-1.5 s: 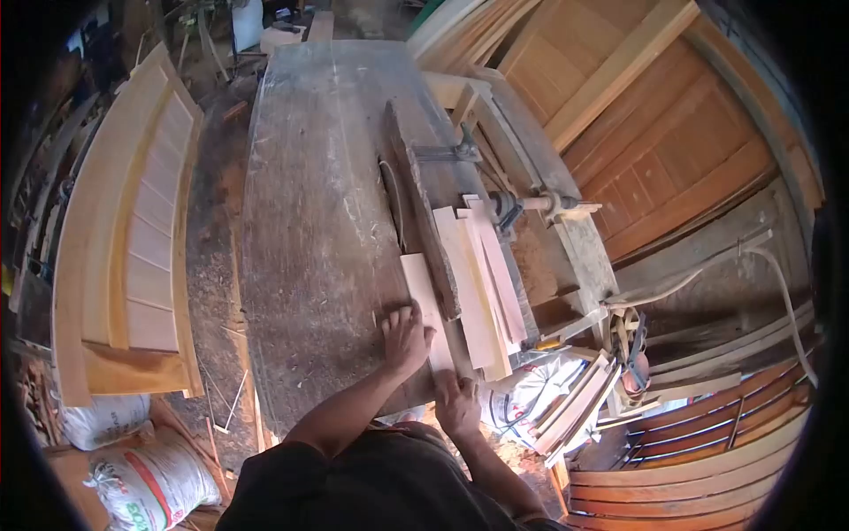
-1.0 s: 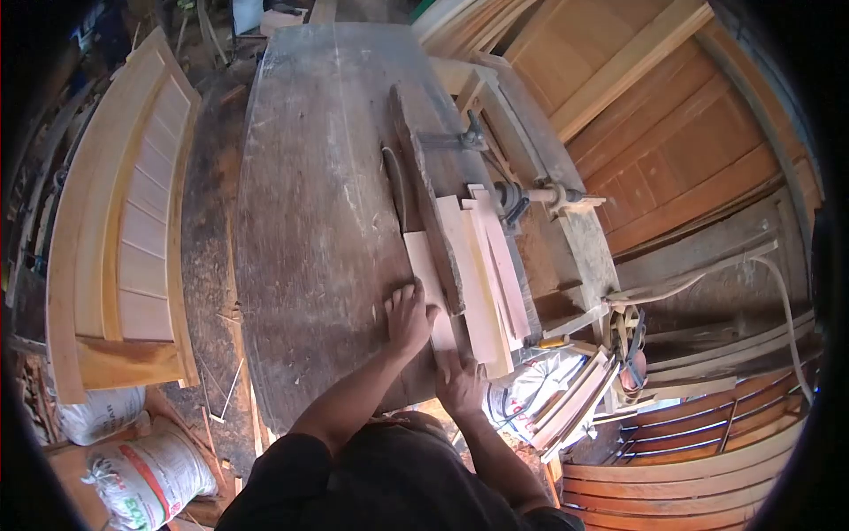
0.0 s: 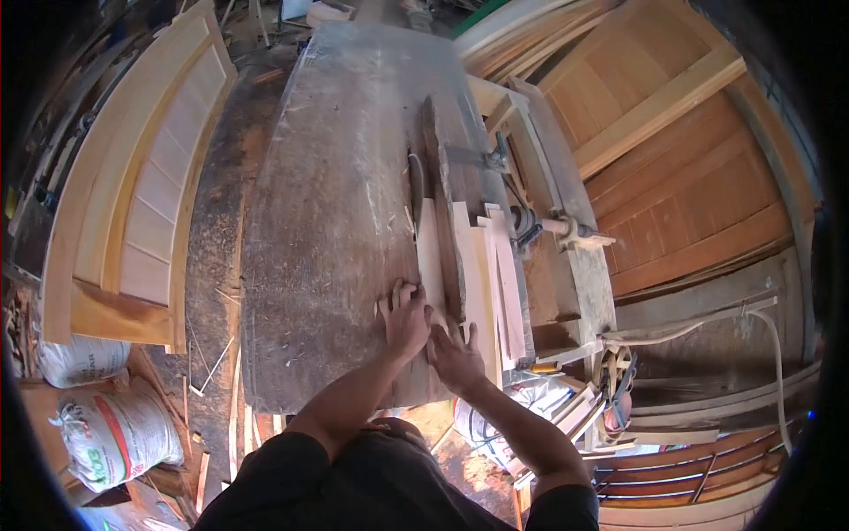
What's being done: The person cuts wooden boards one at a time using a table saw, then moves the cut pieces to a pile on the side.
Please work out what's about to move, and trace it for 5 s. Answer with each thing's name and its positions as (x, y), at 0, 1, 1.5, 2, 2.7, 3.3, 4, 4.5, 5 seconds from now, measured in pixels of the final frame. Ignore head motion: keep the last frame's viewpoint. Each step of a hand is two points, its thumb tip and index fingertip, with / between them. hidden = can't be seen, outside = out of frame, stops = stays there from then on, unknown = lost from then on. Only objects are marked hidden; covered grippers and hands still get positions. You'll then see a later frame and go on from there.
pale pink wooden board: (430, 259) (429, 293) (430, 321) (488, 311) stops
whitish wooden board: hidden hidden hidden hidden (579, 437) (587, 426) (437, 320) (437, 298) (431, 270)
left hand: (428, 308)/(420, 288) (431, 364)/(427, 342) (428, 357)/(419, 339) (438, 372)/(443, 351) (313, 365)/(304, 338) (397, 364)/(398, 338) (430, 332)/(419, 300) (432, 312)/(420, 284) (427, 331)/(419, 305)
right hand: (434, 361)/(435, 330) (426, 396)/(437, 372) (431, 418)/(449, 389) (485, 401)/(510, 387) (543, 457)/(548, 464) (536, 468)/(550, 464) (428, 406)/(451, 387) (437, 380)/(442, 372) (429, 362)/(431, 343)

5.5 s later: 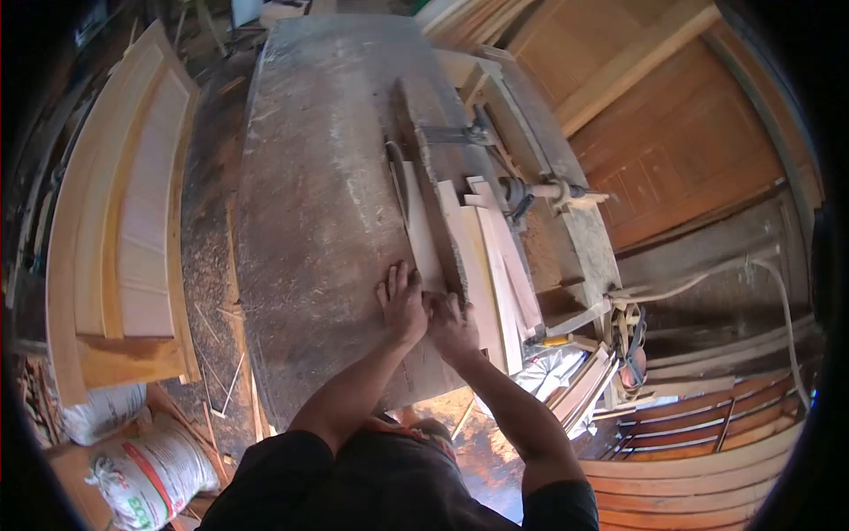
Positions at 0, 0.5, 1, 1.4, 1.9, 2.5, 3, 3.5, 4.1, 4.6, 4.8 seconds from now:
whitish wooden board: (421, 232) (426, 313) (402, 341) (402, 339) (405, 346) (416, 313) (436, 309) (430, 278) (428, 259) (419, 223) (417, 222)
left hand: (425, 294)/(413, 270) (431, 397)/(437, 378) (427, 389)/(453, 378) (425, 387)/(455, 379) (433, 388)/(454, 382) (450, 322)/(441, 314) (443, 317)/(421, 286) (438, 319)/(420, 288) (435, 308)/(418, 282) (424, 288)/(415, 266) (424, 284)/(413, 264)
right hand: (432, 322)/(432, 301) (450, 413)/(463, 394) outside/(401, 530) (340, 512)/(339, 502) (369, 486)/(366, 484) (453, 421)/(474, 402) (454, 395)/(457, 381) (445, 362)/(447, 350) (451, 360)/(442, 338) (437, 320)/(430, 292) (434, 317)/(428, 290)

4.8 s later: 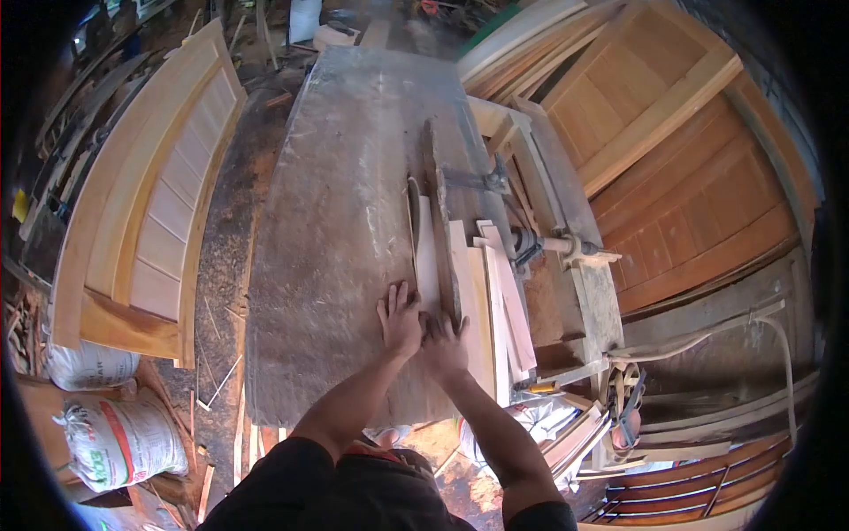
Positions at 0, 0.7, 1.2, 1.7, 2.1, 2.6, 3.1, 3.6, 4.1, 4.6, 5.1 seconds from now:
whitish wooden board: (427, 258) (432, 375) (487, 323) (509, 326) stops
reddish wooden board: hidden hidden (601, 462) (569, 448) (578, 444) (431, 343) (432, 309) (429, 297) (423, 263) (430, 353) (467, 323)
left hand: (421, 314)/(415, 294) (430, 421)/(431, 392) (434, 416)/(430, 400) (191, 330)/(174, 311) (400, 386)/(397, 367) (426, 368)/(412, 336) (428, 342)/(416, 314) (423, 344)/(416, 318) (421, 323)/(414, 300) (418, 417)/(420, 394) (439, 368)/(441, 338)
right hand: (426, 347)/(425, 320) (434, 459)/(463, 433) (510, 417)/(542, 398) (529, 468)/(545, 479) (536, 471)/(553, 473) (427, 409)/(438, 391) (429, 381)/(434, 366) (425, 397)/(427, 374) (425, 354)/(427, 326) (421, 443)/(437, 419) (423, 441)/(438, 425)

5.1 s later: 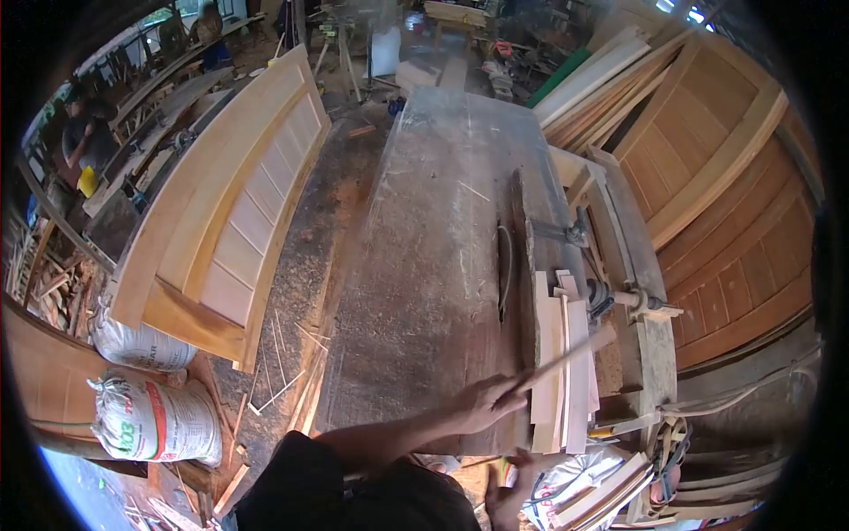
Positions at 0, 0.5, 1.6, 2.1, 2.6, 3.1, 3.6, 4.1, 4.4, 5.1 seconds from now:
reddish wooden board: (554, 365) (495, 387) (512, 333) (512, 345) (513, 325) (513, 317) (512, 337) (499, 407) (565, 377) (571, 378)
left hand: (522, 403)/(526, 377) (478, 390)/(481, 361) (503, 381)/(499, 358) (505, 399)/(501, 379) (503, 373)/(502, 353) (505, 366)/(501, 347) (504, 395)/(501, 380) (513, 440)/(511, 436) (577, 404)/(569, 383) (516, 382)/(516, 358)
right hand: (492, 470)/(509, 456) (496, 465)/(499, 450) (501, 404)/(510, 389) (500, 419)/(509, 403) (501, 404)/(509, 391) (507, 393)/(511, 385) (497, 418)/(513, 405) (510, 501)/(521, 488) (585, 513)/(593, 517) outside

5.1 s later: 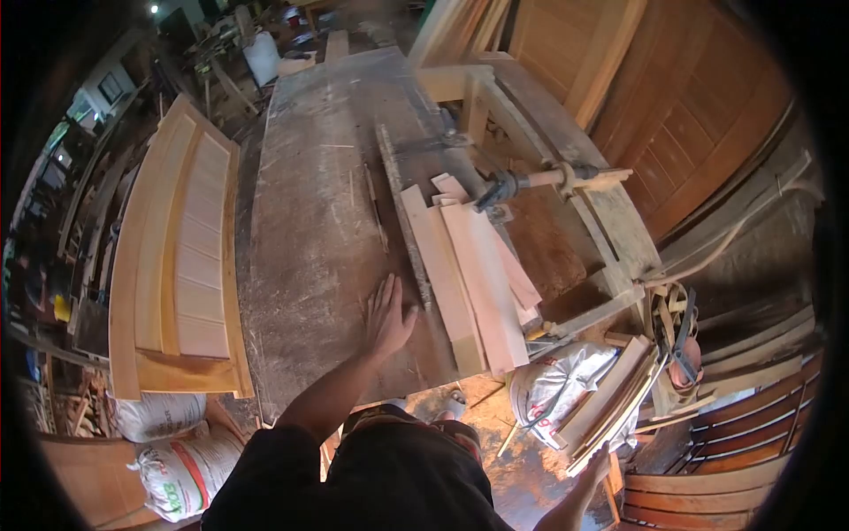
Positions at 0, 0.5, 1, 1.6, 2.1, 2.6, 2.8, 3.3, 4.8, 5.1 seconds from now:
cream wooden board: (617, 412) (450, 324) (412, 326) (414, 301) (406, 269) (401, 251) (402, 258) (399, 237) (409, 314) (412, 296)
left hand: (412, 307)/(402, 282) (411, 323)/(408, 299) (398, 339)/(380, 309) (405, 312)/(390, 287) (403, 323)/(392, 300) (399, 304)/(389, 282) (401, 309)/(390, 286) (394, 297)/(386, 276) (403, 342)/(382, 311) (409, 326)/(393, 297)
right hand: (609, 443)/(599, 448) (455, 438)/(475, 420) (422, 413)/(442, 394) (418, 385)/(419, 370) (407, 345)/(412, 334) (404, 325)/(413, 311) (405, 338)/(414, 322) (406, 321)/(405, 298) (413, 386)/(411, 373) (415, 365)/(412, 353)

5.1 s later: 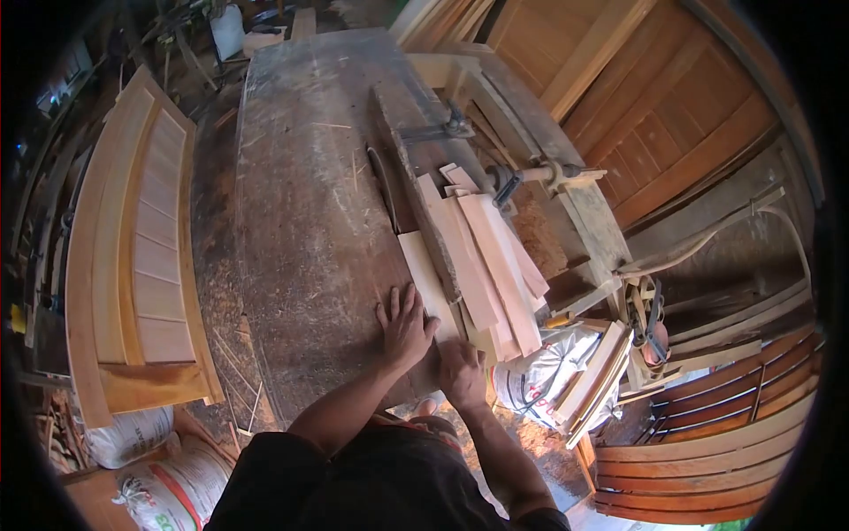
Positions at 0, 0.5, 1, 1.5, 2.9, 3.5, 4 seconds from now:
cream wooden board: (428, 289) (421, 271) (421, 266) (410, 232) (499, 272) stops
tan wooden board: hidden hidden hidden hidden (626, 382) (615, 380) (433, 322)
left hand: (436, 321)/(416, 292) (433, 321)/(415, 294) (425, 299)/(408, 275) (422, 296)/(407, 273) (293, 402)/(302, 405) (388, 380)/(383, 364) (429, 349)/(411, 324)
right hand: (448, 361)/(444, 348) (435, 353)/(435, 332) (450, 361)/(443, 332) (433, 318)/(427, 293) (587, 378)/(602, 372) (591, 426)/(593, 425) (456, 391)/(464, 372)

